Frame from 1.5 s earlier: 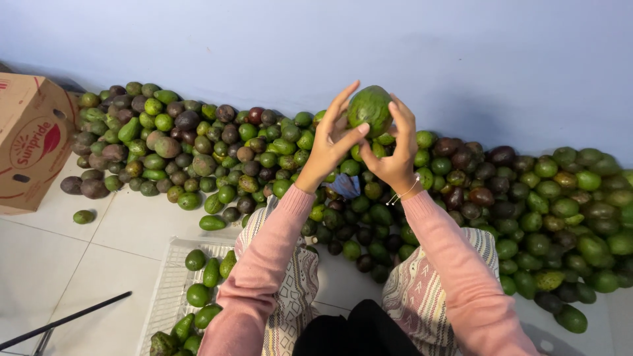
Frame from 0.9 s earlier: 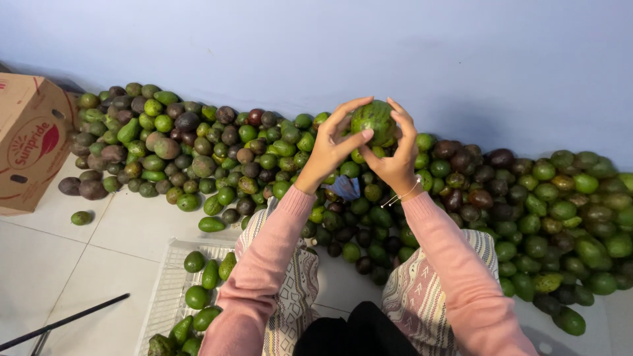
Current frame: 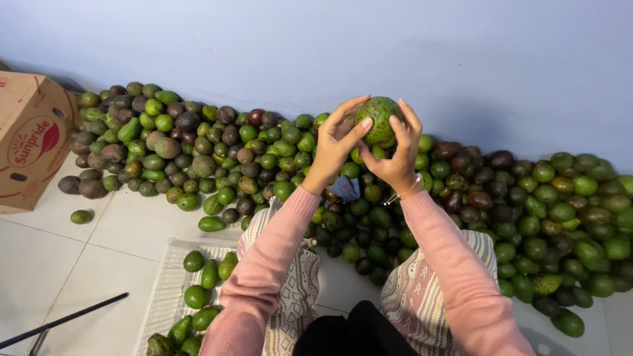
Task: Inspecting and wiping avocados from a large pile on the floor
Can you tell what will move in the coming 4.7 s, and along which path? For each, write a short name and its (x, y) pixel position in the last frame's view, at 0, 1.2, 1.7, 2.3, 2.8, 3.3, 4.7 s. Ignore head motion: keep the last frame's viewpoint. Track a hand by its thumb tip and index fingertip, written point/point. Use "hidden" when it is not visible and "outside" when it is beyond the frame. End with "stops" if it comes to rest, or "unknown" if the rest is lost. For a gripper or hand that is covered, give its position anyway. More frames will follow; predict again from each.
left hand: (369, 119)/(366, 93) (383, 142)/(383, 102) (382, 134)/(376, 95) (384, 141)/(375, 99) (377, 132)/(363, 96) (375, 124)/(365, 91) (370, 125)/(366, 93)
right hand: (359, 137)/(394, 114) (383, 152)/(403, 107) (369, 145)/(404, 102) (358, 137)/(397, 110) (362, 134)/(391, 105) (366, 128)/(397, 102) (363, 134)/(394, 107)

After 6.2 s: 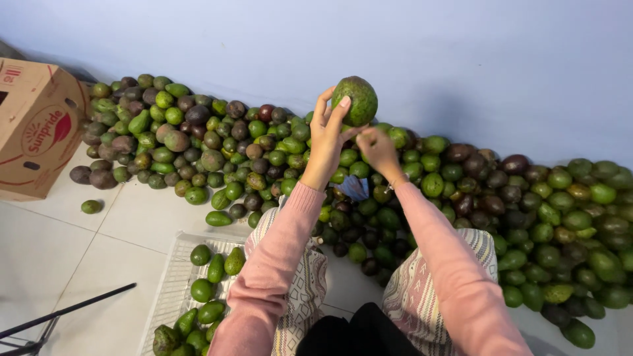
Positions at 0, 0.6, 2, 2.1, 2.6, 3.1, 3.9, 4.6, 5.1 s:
large green avocado: (355, 101) (335, 89) (369, 118) (374, 119) (379, 119) (383, 118) (392, 116) (381, 112) (381, 109)
small blue cloth: (353, 187) (341, 182) (416, 115) (422, 114) (409, 122) (446, 115) (446, 117) (428, 124) (418, 126)
left hand: (347, 99)/(342, 86) (329, 87)/(319, 76) (356, 98)/(380, 101) (365, 101)/(379, 104) (371, 103)/(371, 97) (399, 123)/(379, 99) (407, 113)/(396, 89) (381, 107)/(376, 98) (381, 105)/(375, 94)
right hand: (355, 135)/(361, 131) (348, 195)/(357, 189) (413, 116)/(417, 101) (413, 113)/(419, 103) (368, 151)/(392, 97) (422, 117)/(426, 108) (418, 111)/(416, 99) (391, 122)/(392, 113) (383, 130)/(385, 120)

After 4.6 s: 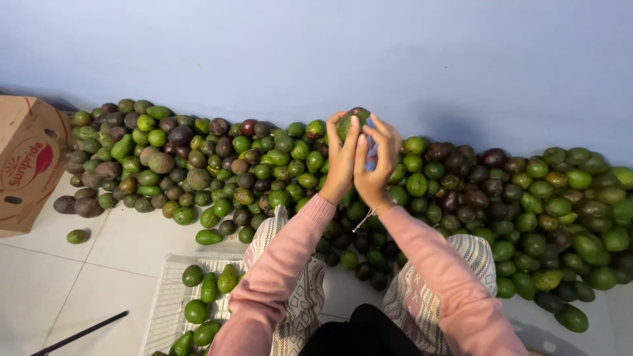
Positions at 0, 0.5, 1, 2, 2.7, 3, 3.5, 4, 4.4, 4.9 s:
large green avocado: (354, 127) (354, 123) (355, 129) (370, 139) (366, 137) (370, 138) (367, 136) (359, 133) (368, 138) (370, 138)
small blue cloth: (371, 148) (365, 152) (379, 148) (394, 126) (392, 136) (396, 140) (393, 144) (380, 153) (398, 138) (396, 129)
left hand: (353, 122)/(349, 113) (353, 120)/(347, 109) (354, 119)/(352, 110) (379, 140)/(367, 110) (378, 143)/(365, 115) (370, 134)/(371, 113) (365, 133)/(362, 118) (369, 133)/(355, 110) (386, 145)/(366, 117) (385, 144)/(368, 115)
right hand: (362, 136)/(363, 128) (356, 145)/(357, 135) (370, 135)/(372, 122) (394, 118)/(385, 112) (392, 135)/(384, 126) (394, 130)/(386, 123) (390, 135)/(384, 127) (375, 142)/(372, 132) (396, 125)/(384, 119) (395, 118)/(383, 114)

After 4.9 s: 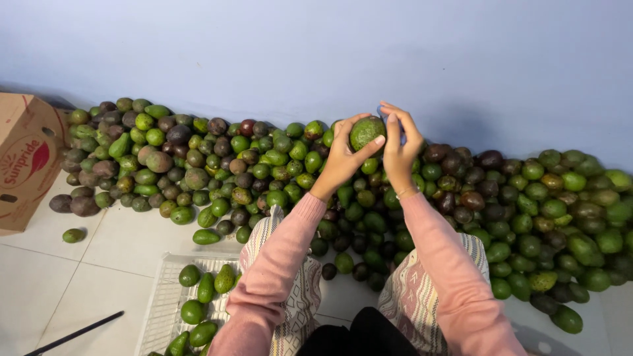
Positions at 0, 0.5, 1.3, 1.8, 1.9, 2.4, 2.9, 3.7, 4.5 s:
large green avocado: (368, 135) (372, 141) (357, 133) (362, 136) (354, 130) (359, 133) (364, 134) (352, 122) (247, 133)
small blue cloth: (394, 127) (396, 128) (386, 141) (393, 137) (382, 145) (390, 132) (394, 133) (367, 143) (312, 164)
left hand: (383, 142)/(366, 113) (379, 143)/(369, 114) (364, 131)/(354, 115) (376, 138)/(362, 114) (367, 131)/(350, 110) (366, 131)/(353, 112) (372, 131)/(359, 113) (349, 121)/(348, 108) (260, 128)/(231, 112)
right hand: (393, 115)/(382, 112) (398, 114)/(386, 113) (378, 127)/(370, 122) (389, 123)/(378, 119) (377, 131)/(370, 124) (386, 117)/(377, 114) (388, 116)/(380, 115) (358, 136)/(356, 130) (301, 160)/(303, 152)

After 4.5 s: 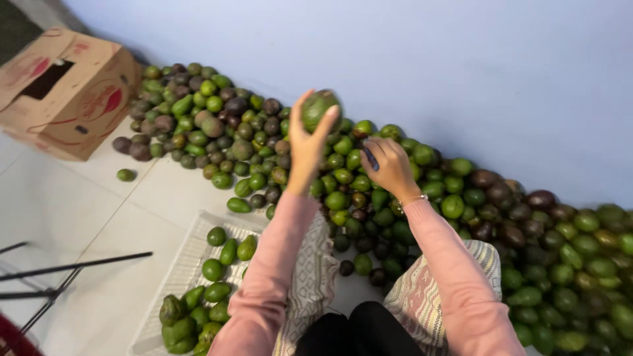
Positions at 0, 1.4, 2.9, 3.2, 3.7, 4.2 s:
small blue cloth: (370, 157) (359, 195) stops
dark brown avocado: (485, 179) (485, 179) (493, 117) (470, 111) (443, 147) (419, 148)
left hand: (335, 110)/(310, 90) (280, 231)/(281, 226) (332, 185)/(326, 176) (491, 262)/(454, 264) (415, 173)/(416, 169) (427, 159)/(430, 129)
right hand: (358, 151)/(362, 144) (385, 221)/(388, 224) (475, 130)/(499, 103) (452, 128)/(474, 92) (422, 159)/(455, 127) (410, 153)/(435, 133)

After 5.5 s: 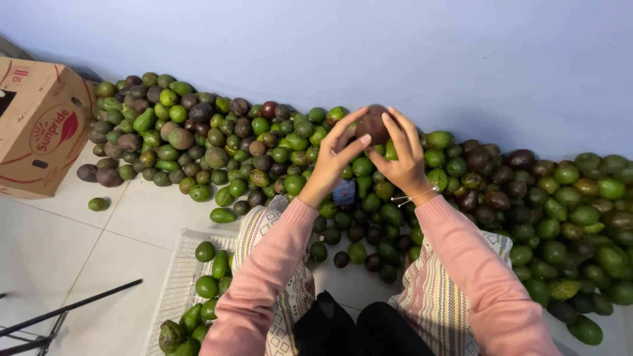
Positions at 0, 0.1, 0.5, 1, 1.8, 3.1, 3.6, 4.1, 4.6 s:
left hand: (373, 137)/(368, 106) (375, 140)/(370, 112) (367, 125)/(364, 102) (370, 125)/(363, 99) (376, 142)/(370, 109) (361, 126)/(360, 101) (363, 127)/(364, 103) (375, 126)/(369, 99) (364, 124)/(358, 96)

